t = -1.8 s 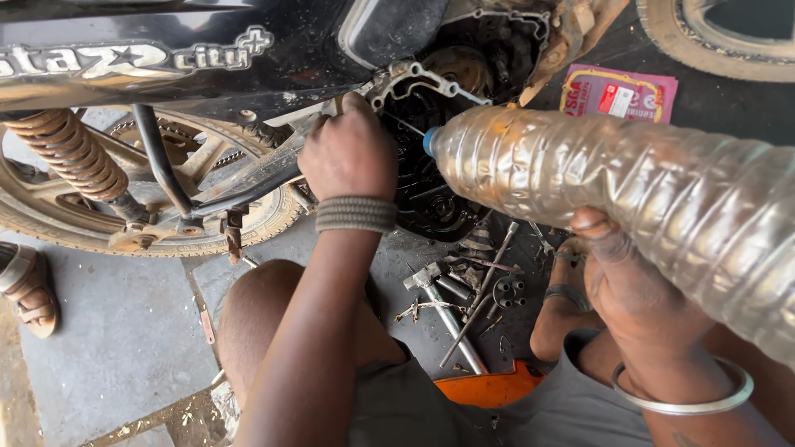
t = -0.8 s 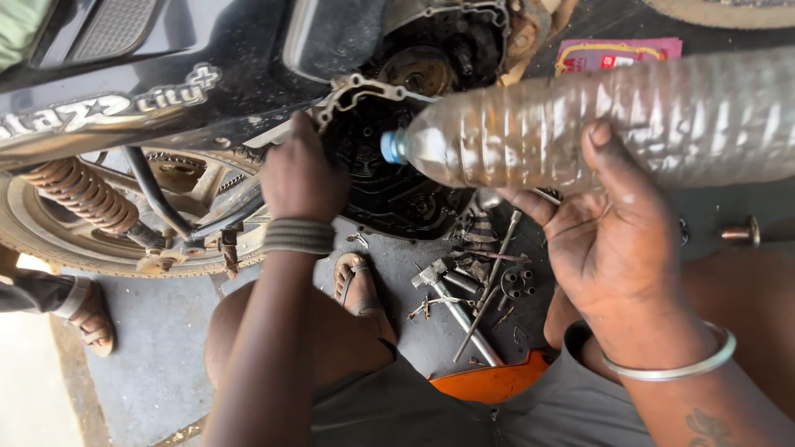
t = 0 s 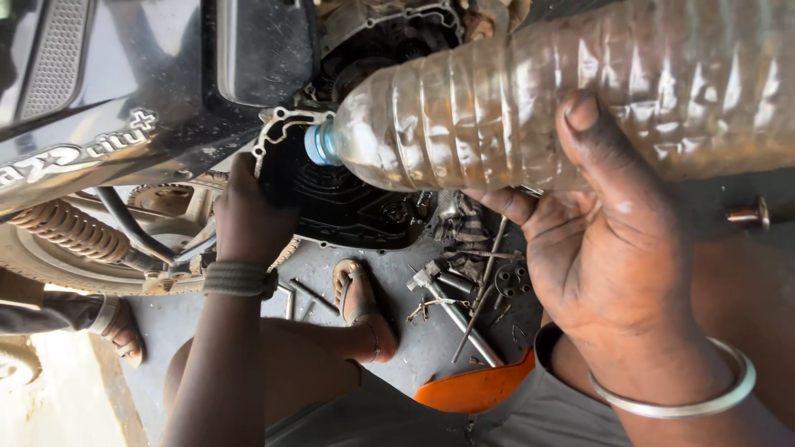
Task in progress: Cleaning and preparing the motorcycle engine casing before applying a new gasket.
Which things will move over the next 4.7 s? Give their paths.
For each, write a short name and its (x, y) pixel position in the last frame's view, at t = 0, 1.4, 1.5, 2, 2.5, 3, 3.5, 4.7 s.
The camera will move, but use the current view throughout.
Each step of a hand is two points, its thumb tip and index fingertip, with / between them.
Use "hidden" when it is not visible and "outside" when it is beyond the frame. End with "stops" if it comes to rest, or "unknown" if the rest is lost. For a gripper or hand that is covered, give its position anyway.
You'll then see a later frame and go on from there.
clear plastic bottle with blue cap: (584, 106) (479, 164) (475, 165) (487, 157) (500, 155) (500, 147) (480, 157) (470, 148)
engine clutch cover with oily black interior: (348, 184) (356, 184) (361, 182) (360, 180) (367, 184) (330, 186) (349, 171) (366, 163)
left hand: (290, 193)/(260, 169) (308, 133)/(265, 108) (289, 135)/(281, 122) (288, 124)/(270, 105) (339, 119)/(320, 94) (336, 177)/(298, 120) (429, 149)/(341, 125) (418, 135)/(370, 101)
right hand: (594, 115)/(547, 101) (470, 202)/(486, 150) (468, 203)/(483, 155) (489, 193)/(510, 142) (505, 177)/(522, 125) (508, 175)/(525, 129) (481, 183)/(510, 127) (479, 186)/(500, 136)

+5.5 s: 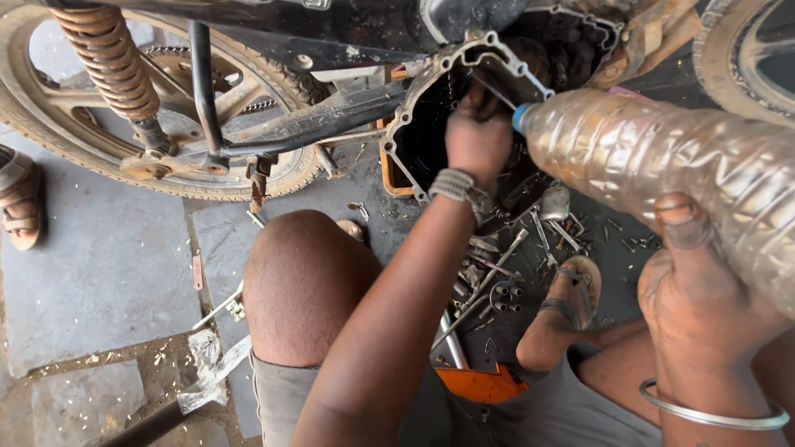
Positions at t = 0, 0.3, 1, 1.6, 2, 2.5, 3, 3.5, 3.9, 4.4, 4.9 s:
clear plastic bottle with blue cap: (677, 171) (690, 172) (689, 170) (681, 167) (687, 163) (726, 150) (726, 150) (727, 156) (732, 161) (778, 178) (789, 184)
engine clutch cover with oily black interior: (470, 130) (479, 133) (491, 127) (479, 127) (476, 128) (483, 129) (472, 133) (469, 129) (480, 137) (461, 149) (456, 149)
left hand: (510, 111)/(499, 77) (477, 86)/(476, 72) (475, 124)/(449, 84) (463, 127)/(439, 100) (498, 118)/(458, 72) (490, 109)/(455, 74) (482, 120)/(487, 99) (499, 136)/(440, 89) (454, 163)/(435, 153) (418, 160)/(424, 122) (400, 155)/(418, 120)
right hand: (661, 206)/(708, 172) (670, 199)/(725, 166) (669, 200)/(722, 173) (671, 203)/(725, 171) (686, 188)/(739, 147) (741, 169)/(731, 139) (734, 170)/(744, 118) (743, 171)/(745, 140) (715, 175)/(714, 153) (731, 183)/(740, 150) (743, 182)/(759, 147)

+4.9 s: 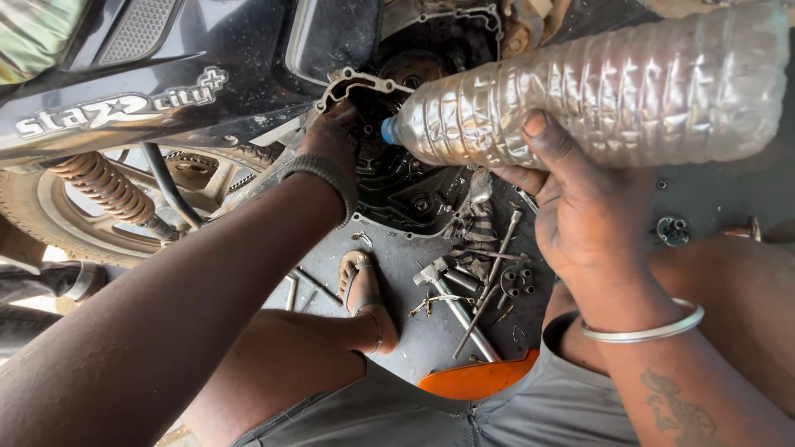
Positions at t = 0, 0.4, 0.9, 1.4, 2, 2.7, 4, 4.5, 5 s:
clear plastic bottle with blue cap: (594, 106) (591, 106) (540, 127) (536, 124) (534, 118) (544, 122) (532, 135) (547, 121) (539, 102)
engine clutch cover with oily black interior: (391, 155) (393, 153) (384, 153) (380, 153) (379, 141) (375, 142) (372, 140) (377, 140) (383, 138)
left hand: (339, 180)/(348, 142) (341, 203)/(315, 182) (346, 204)/(340, 203) (382, 233)/(375, 215) (358, 197)/(364, 187) (323, 191)/(319, 166) (346, 220)/(354, 197) (352, 211)/(348, 201) (364, 209)/(359, 213)
right hand: (537, 124)/(569, 76) (535, 126)/(566, 77) (468, 170)/(500, 130) (471, 163)/(504, 114) (477, 154)/(518, 84) (491, 155)/(534, 90) (458, 171)/(496, 111) (469, 162)/(494, 117) (471, 161)/(503, 102)

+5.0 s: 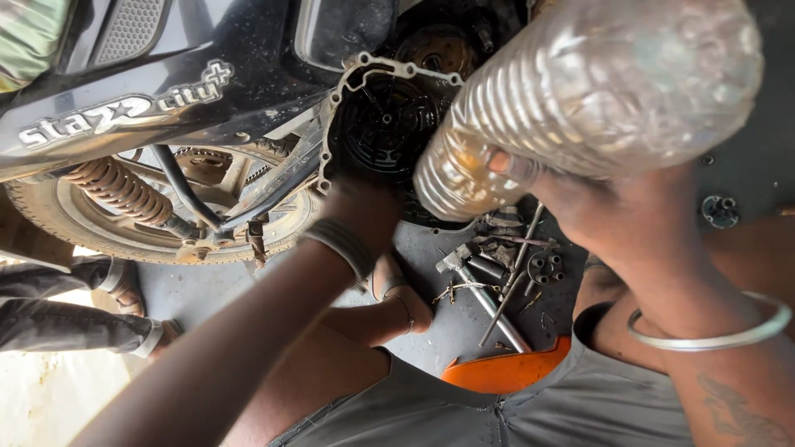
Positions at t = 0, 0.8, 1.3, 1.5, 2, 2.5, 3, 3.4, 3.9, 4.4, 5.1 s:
clear plastic bottle with blue cap: (578, 99) (602, 102) (630, 99) (633, 97) (634, 98) (629, 100) (645, 78) (655, 78) (655, 82) (670, 103) (613, 123)
engine clutch cover with oily black interior: (397, 137) (405, 144) (404, 148) (405, 148) (408, 149) (408, 143) (398, 151) (396, 153) (399, 152) (408, 140) (405, 138)
left hand: (382, 212)/(378, 216) (415, 228)/(414, 224) (397, 246)/(400, 238) (405, 249)/(385, 229) (408, 222)/(418, 204) (399, 223)/(431, 189) (405, 217)/(444, 183) (415, 224)/(453, 174) (414, 218)/(413, 200) (418, 227)/(425, 201) (419, 213)/(426, 204)
right hand: (499, 169)/(535, 101) (528, 169)/(567, 82) (568, 131)/(612, 48) (576, 122)/(624, 47) (596, 115)/(631, 43) (666, 84)/(615, 69) (742, 56)/(655, 31) (755, 54)/(658, 26) (746, 48)/(657, 26) (596, 150)/(663, 52) (527, 178)/(557, 125)

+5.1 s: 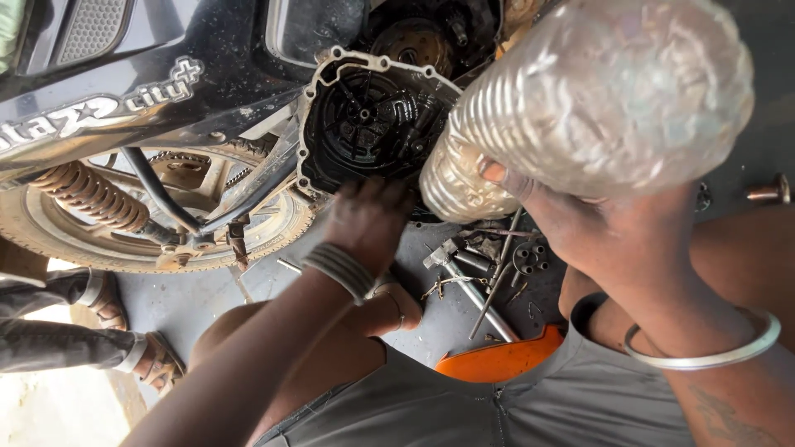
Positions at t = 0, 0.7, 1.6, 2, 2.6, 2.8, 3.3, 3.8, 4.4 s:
clear plastic bottle with blue cap: (584, 114) (608, 112) (636, 16) (593, 65) (542, 125) (534, 125) (550, 88) (580, 80) (592, 188)
engine clutch cover with oily black interior: (383, 133) (389, 131) (402, 130) (396, 131) (391, 130) (389, 127) (380, 129) (356, 145) (365, 156)
left hand: (399, 209)/(405, 200) (403, 219)/(411, 177) (413, 225)/(409, 179) (418, 239)/(412, 220) (410, 234)/(402, 185) (412, 241)/(403, 184) (411, 232)/(404, 180) (415, 212)/(392, 166) (412, 227)/(395, 192)
right hand: (501, 171)/(528, 116) (517, 163)/(572, 87) (700, 25)/outside (692, 102)/(667, 95) (578, 146)/(589, 109) (570, 131)/(581, 106) (614, 107)/(618, 94) (632, 60)/(577, 52) (628, 100)/(480, 151)

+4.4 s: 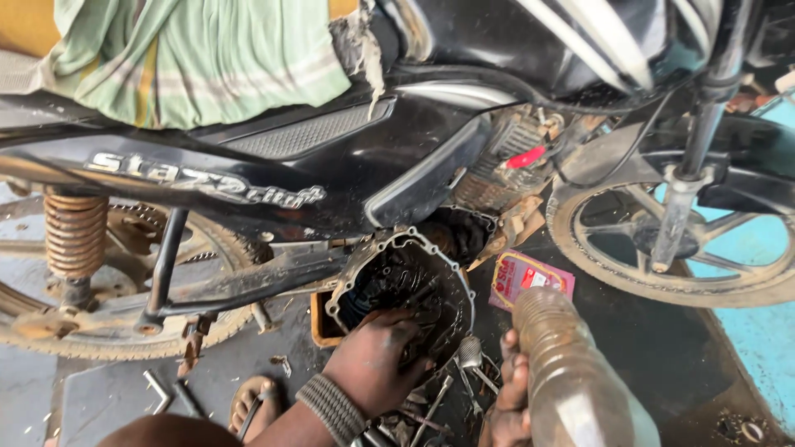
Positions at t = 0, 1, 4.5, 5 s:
clear plastic bottle with blue cap: (569, 379) (554, 373) (440, 339) (425, 348)
engine clutch cover with oily black interior: (404, 298) (410, 293) (414, 274) (414, 274)
left hand: (423, 365)/(412, 333) (415, 363)/(408, 339) (396, 395)/(401, 326) (385, 403)/(404, 332)
right hand: (589, 338)/(508, 333) (563, 344)/(497, 359) unknown

